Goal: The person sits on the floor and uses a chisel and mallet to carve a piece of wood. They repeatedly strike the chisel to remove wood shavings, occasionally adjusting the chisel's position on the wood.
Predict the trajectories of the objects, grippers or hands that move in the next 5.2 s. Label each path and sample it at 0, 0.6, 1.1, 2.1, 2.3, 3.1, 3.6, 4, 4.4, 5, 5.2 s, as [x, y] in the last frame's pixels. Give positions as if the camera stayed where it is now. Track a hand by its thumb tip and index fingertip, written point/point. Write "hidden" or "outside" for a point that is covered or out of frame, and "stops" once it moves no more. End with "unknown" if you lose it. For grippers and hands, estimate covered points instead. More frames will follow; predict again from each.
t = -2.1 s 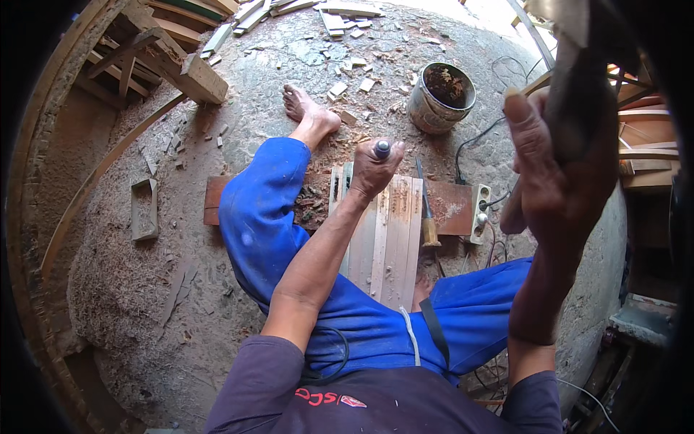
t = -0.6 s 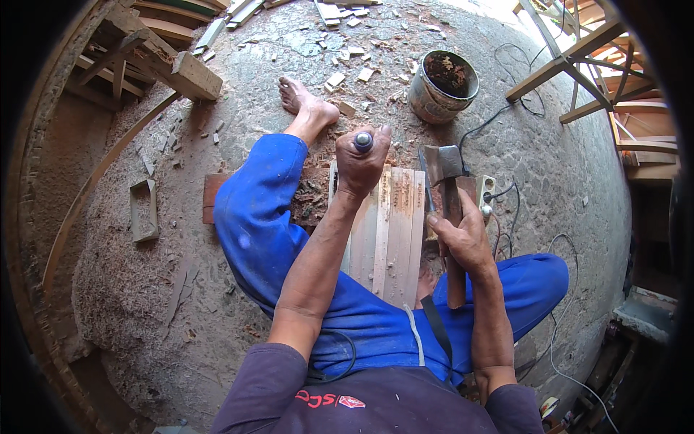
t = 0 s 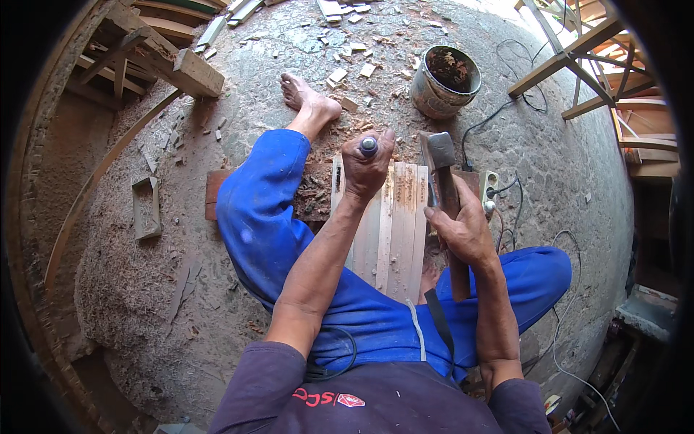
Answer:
hatchet with wooden handle: [447, 193] [462, 140] [446, 191] [443, 171] [435, 131] [447, 195] [444, 181] [414, 178] [468, 199] [457, 197] [455, 197]
wide chisel with blue handle: [369, 151] [382, 156] [378, 168] [373, 144] [371, 143] [359, 134] [375, 157] [371, 175] [398, 90] [402, 129] [400, 128]
left hand: [391, 133]/[378, 157] [402, 144]/[393, 162] [398, 153]/[384, 171] [395, 130]/[383, 150] [397, 134]/[390, 148] [379, 117]/[373, 135] [399, 143]/[387, 161] [398, 158]/[395, 153] [422, 97]/[413, 92] [434, 123]/[407, 138] [430, 120]/[404, 134]
right hand: [429, 209]/[438, 172] [449, 170]/[463, 106] [435, 206]/[443, 169] [430, 186]/[440, 142] [435, 164]/[435, 111] [431, 208]/[440, 173] [427, 199]/[439, 153] [427, 210]/[424, 178] [448, 207]/[460, 176] [439, 210]/[446, 182] [438, 212]/[444, 185]

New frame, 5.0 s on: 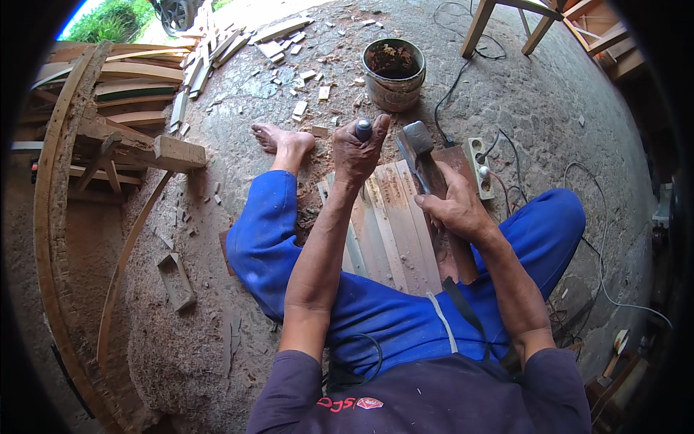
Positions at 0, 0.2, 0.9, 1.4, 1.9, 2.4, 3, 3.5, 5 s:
hatchet with wooden handle: [434, 179] [433, 179] [415, 116] [362, 134] [417, 168] [423, 165] [377, 176] [382, 182] [556, 162]
wide chisel with blue handle: [362, 137] [360, 137] [342, 153] [345, 156] [337, 137] [354, 146] hidden hidden [442, 171]
left hand: [387, 120]/[372, 143] [383, 119]/[367, 141] [357, 135]/[350, 153] [365, 148]/[362, 155] [354, 121]/[349, 143] [373, 133]/[362, 155] [370, 165]/[366, 161] [369, 173]/[368, 168] [426, 215]/[430, 195]
right hand: [420, 198]/[420, 169] [420, 200]/[420, 172] [404, 152]/[408, 87] [386, 166]/[377, 136] [411, 184]/[408, 150] [416, 185]/[416, 150] [407, 191]/[393, 167] [407, 198]/[398, 179] [541, 165]/[541, 148]

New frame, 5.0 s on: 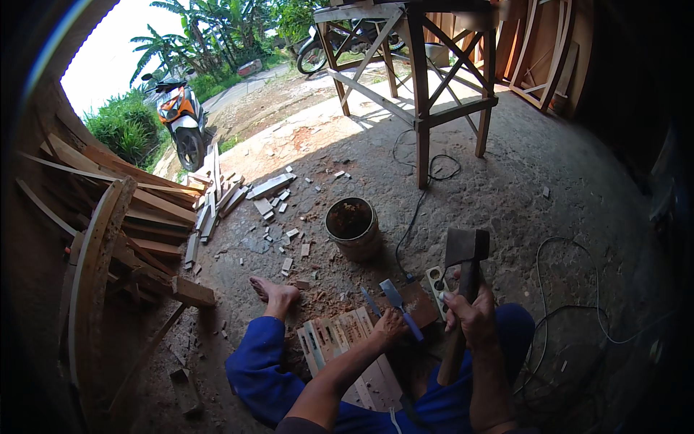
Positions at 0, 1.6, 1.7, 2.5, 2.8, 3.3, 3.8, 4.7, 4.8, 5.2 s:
hatchet with wooden handle: [468, 282] [395, 312] [395, 313] [323, 338] [356, 254] [361, 341] [369, 338] [340, 333] [326, 330] [289, 257]
narrow chisel with mushroomed wooden handle: [378, 310] [284, 325] [286, 324] [306, 340] [313, 329] [297, 311] [276, 307] [303, 325] [302, 320] [296, 297]
left hand: [401, 344]/[404, 326] [306, 307]/[297, 306] [309, 307]/[302, 309] [333, 314]/[326, 310] [340, 314]/[331, 317] [325, 294]/[317, 301] [306, 288]/[295, 293] [324, 313]/[319, 311] [327, 315]/[321, 308] [313, 273]/[311, 276]
right hand: [448, 293]/[455, 275] [378, 325]/[382, 307] [377, 326]/[381, 307] [337, 352]/[320, 320] [312, 212]/[342, 154] [355, 358]/[355, 330] [358, 355]/[363, 331] [344, 345]/[329, 314] [348, 341]/[324, 314] [301, 275]/[286, 247]

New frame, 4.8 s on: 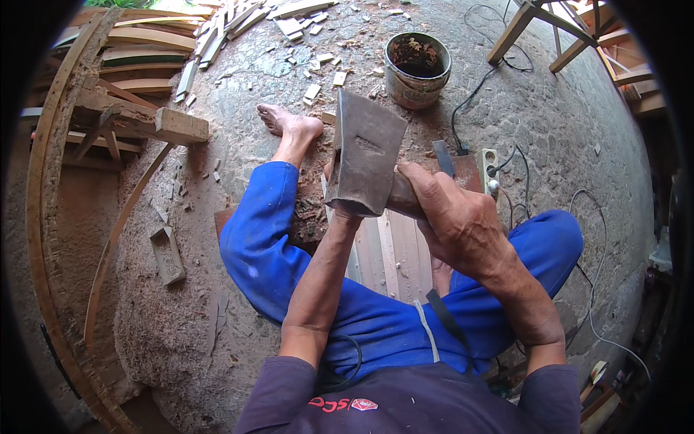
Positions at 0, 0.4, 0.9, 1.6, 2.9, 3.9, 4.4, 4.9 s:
hatchet with wooden handle: [399, 190] [379, 61] [409, 17] [364, 25] [380, 103] [454, 204] stops
narrow chisel with mushroomed wooden handle: [354, 164] [350, 129] [348, 128] [348, 125] [350, 135] [348, 135] [351, 136] [354, 132]
left hand: [379, 163]/[371, 153] [372, 103]/[366, 107] [367, 98]/[363, 103] [359, 94]/[355, 96] [361, 103]/[358, 101] [347, 108]/[347, 113] [355, 104]/[354, 110] [348, 101]/[349, 108]
right hand: [422, 212]/[410, 164] [391, 95]/[379, 45] [390, 52]/[378, 6] [385, 76]/[378, 48] [410, 117]/[391, 94] [439, 222]/[444, 189] [438, 220]/[444, 193] [429, 216]/[436, 185]

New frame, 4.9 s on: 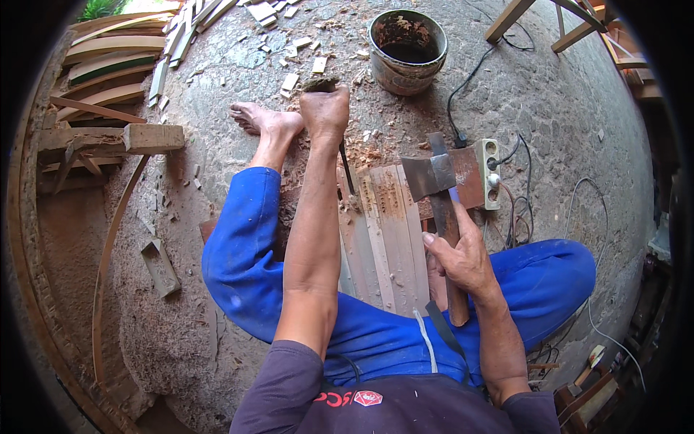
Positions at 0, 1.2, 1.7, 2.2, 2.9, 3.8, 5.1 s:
hatchet with wooden handle: [445, 215] [451, 188] [447, 191] [375, 174] [382, 177] [469, 206] [451, 215]
narrow chisel with mushroomed wooden handle: [335, 130] [300, 155] [342, 169] [331, 172] [318, 141] [312, 121] [312, 149]
left hand: [326, 96]/[328, 104] [324, 126]/[309, 131] [370, 155]/[358, 153] [367, 138]/[353, 127] [338, 101]/[335, 106] [340, 76]/[330, 90] [331, 120]/[322, 123]
right hand: [422, 233]/[429, 195] [433, 191]/[441, 179] [421, 211]/[440, 167] [405, 186]/[380, 135] [404, 197]/[379, 145] [452, 230]/[459, 179] [436, 243]/[440, 189]

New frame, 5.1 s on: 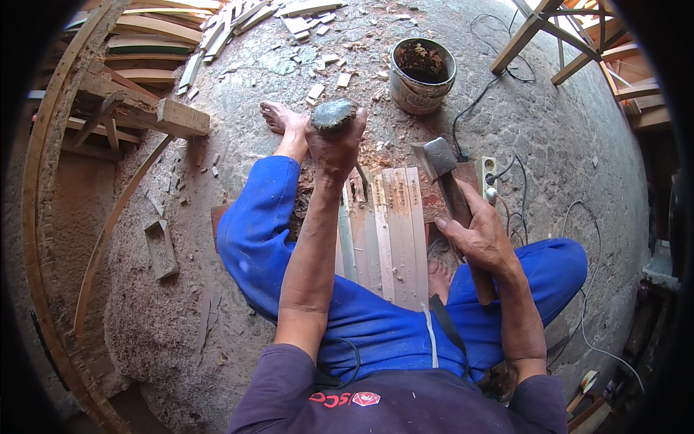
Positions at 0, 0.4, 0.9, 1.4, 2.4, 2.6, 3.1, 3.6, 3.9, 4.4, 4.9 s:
hatchet with wooden handle: [455, 201] [450, 206] [408, 174] [412, 173] [456, 209] [451, 214] [452, 213] [451, 214] [446, 217] [442, 223] [400, 92]
narrow chisel with mushroomed wooden handle: [342, 135] [364, 152] [357, 160] [367, 179] [356, 119] [372, 140] [356, 128] [360, 118] [339, 139] [371, 173] [355, 129]
left hand: [362, 112]/[353, 115] [389, 146]/[378, 139] [388, 148]/[382, 141] [394, 164]/[374, 159] [377, 104]/[370, 101] [382, 114]/[366, 107] [372, 94]/[369, 97] [398, 118]/[363, 95] [364, 120]/[355, 129] [394, 155]/[377, 154] [372, 104]/[369, 105]
right hand: [442, 223]/[447, 180] [435, 223]/[442, 178] [426, 195]/[415, 145] [432, 194]/[423, 149] [442, 231]/[447, 193] [438, 234]/[444, 195] [439, 233]/[445, 198] [436, 237]/[442, 198] [432, 239]/[437, 200] [430, 238]/[441, 195] [407, 121]/[399, 70]

